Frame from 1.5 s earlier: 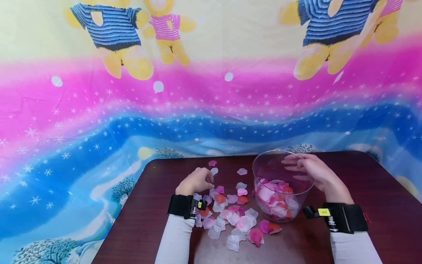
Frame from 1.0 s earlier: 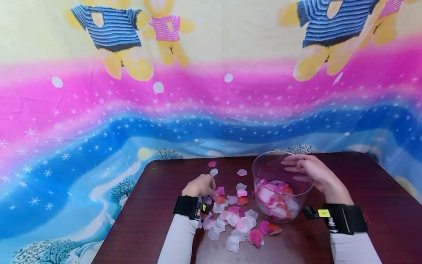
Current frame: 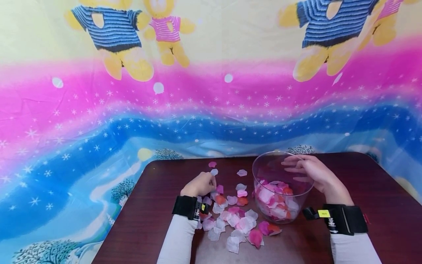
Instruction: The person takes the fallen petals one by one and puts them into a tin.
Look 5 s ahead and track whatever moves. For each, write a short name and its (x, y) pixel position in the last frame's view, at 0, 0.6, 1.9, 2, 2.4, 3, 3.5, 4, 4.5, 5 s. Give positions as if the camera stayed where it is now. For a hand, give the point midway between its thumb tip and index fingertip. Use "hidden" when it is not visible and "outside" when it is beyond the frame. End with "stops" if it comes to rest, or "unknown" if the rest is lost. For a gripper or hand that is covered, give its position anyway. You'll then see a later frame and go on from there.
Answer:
magenta petal: (219, 189) (233, 168) hidden hidden hidden hidden hidden hidden hidden hidden
red-orange petal: (220, 199) (220, 199) (220, 199) (220, 199) (220, 199) (219, 194) (228, 178) (253, 155) (263, 167) hidden
left hand: (214, 189) (228, 171) (226, 177) (224, 180) (219, 194) (214, 192) (223, 178) (248, 160) (259, 170) (237, 170)

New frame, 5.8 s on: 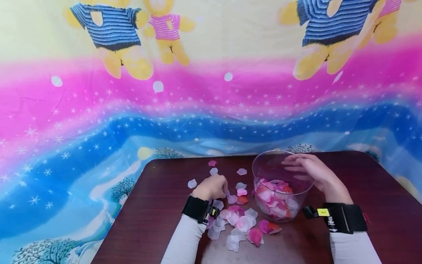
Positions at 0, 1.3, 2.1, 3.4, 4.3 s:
pale lilac petal: (226, 192) (265, 176) hidden hidden hidden
dark magenta petal: hidden hidden hidden (250, 192) (253, 166)
left hand: (226, 196) (261, 178) (243, 168) (249, 189) (245, 168)

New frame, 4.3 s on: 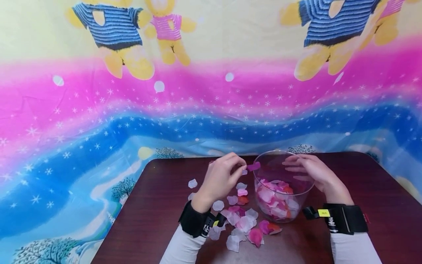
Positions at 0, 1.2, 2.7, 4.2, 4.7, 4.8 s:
deep pink petal: hidden (212, 161) (208, 182) stops
left hand: (246, 168) (218, 160) (218, 174) (210, 174) (209, 184) (209, 186)

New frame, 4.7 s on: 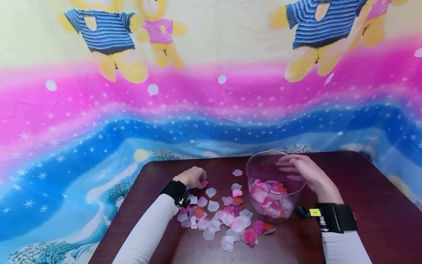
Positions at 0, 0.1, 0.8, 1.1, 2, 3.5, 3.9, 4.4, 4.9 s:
deep pink petal: (204, 183) (204, 185) (207, 175) (239, 166) hidden hidden hidden hidden hidden
pale lilac petal: (237, 172) (237, 172) (237, 172) (237, 172) (237, 172) hidden (233, 159) (256, 165) hidden
left hand: (204, 185) (204, 187) (210, 177) (240, 170) (237, 163) (222, 191) (238, 166) (258, 170) (207, 166)

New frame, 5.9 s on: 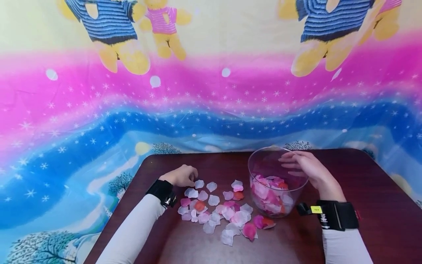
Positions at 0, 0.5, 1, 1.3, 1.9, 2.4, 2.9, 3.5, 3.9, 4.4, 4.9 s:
white petal: (198, 184) (205, 187) (213, 184) (216, 176) (266, 168) hidden hidden hidden hidden hidden hidden
pale lilac petal: (237, 184) (237, 184) (237, 184) (237, 184) (237, 184) (237, 184) (237, 184) (240, 186) (233, 185) (245, 168) (262, 178)
left hand: (196, 183) (202, 188) (210, 187) (214, 178) (261, 173) (246, 169) (238, 186) (240, 191) (230, 183) (240, 170) (250, 172)

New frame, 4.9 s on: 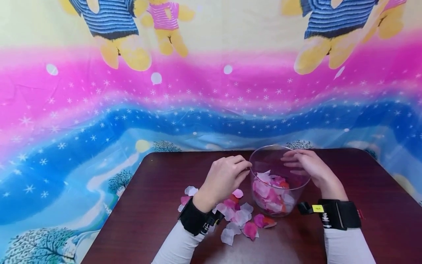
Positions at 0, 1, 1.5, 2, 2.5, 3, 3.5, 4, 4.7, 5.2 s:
pink and white petal: (237, 193) (240, 194) (234, 182) (232, 160) (257, 168) hidden hidden hidden hidden hidden
white petal: (221, 185) (221, 185) (221, 185) (221, 185) (221, 185) (221, 185) (221, 185) (221, 184) (213, 159) (253, 170)
left hand: (251, 170) (237, 199) (232, 188) (230, 168) (252, 174) (240, 165) (221, 183) (216, 184) (211, 162) (249, 170)

